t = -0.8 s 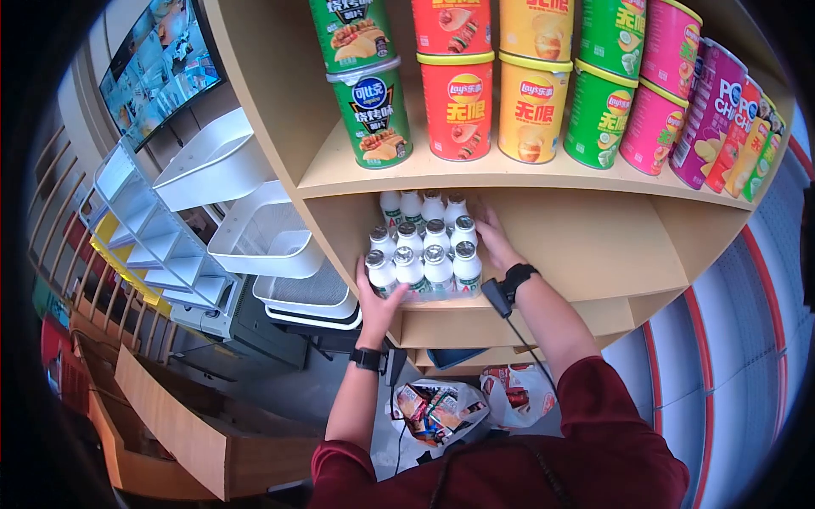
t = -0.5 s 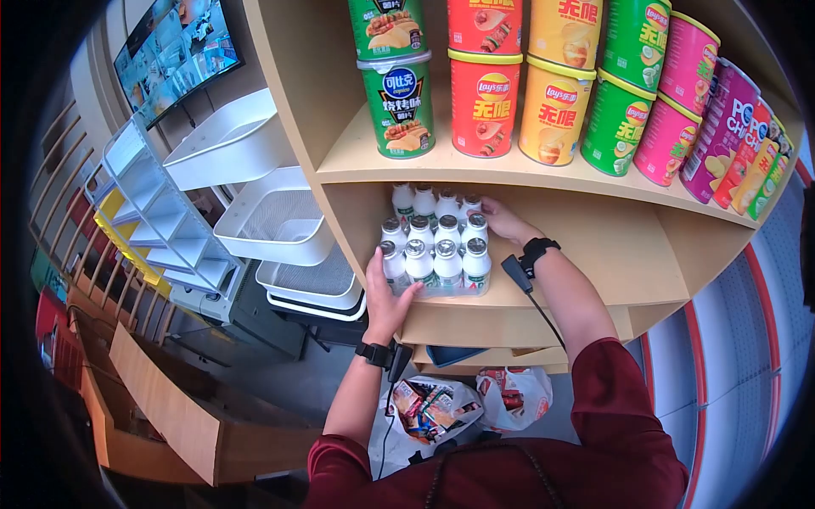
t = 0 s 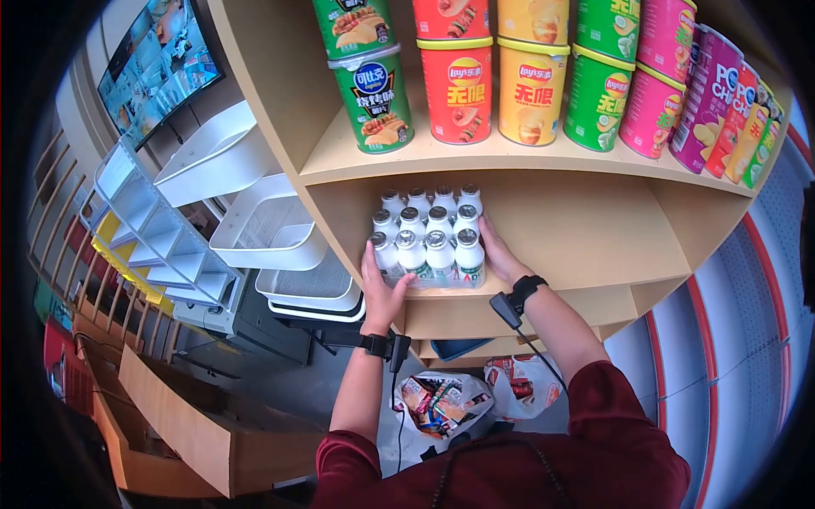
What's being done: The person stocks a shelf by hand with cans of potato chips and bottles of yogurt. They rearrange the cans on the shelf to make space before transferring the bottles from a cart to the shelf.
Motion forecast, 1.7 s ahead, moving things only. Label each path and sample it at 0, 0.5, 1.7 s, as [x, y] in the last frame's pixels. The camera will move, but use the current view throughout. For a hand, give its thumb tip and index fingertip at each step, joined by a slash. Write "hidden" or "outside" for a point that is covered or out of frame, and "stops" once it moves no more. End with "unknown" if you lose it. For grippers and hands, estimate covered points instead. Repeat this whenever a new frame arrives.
pack of white yogurt bottles: [428, 242] [428, 233] [359, 204]
left hand: [411, 276]/[367, 241] [414, 271]/[370, 237] [472, 434]/[468, 427]
right hand: [480, 215]/[473, 206] [485, 231]/[492, 223] [519, 437]/[521, 437]

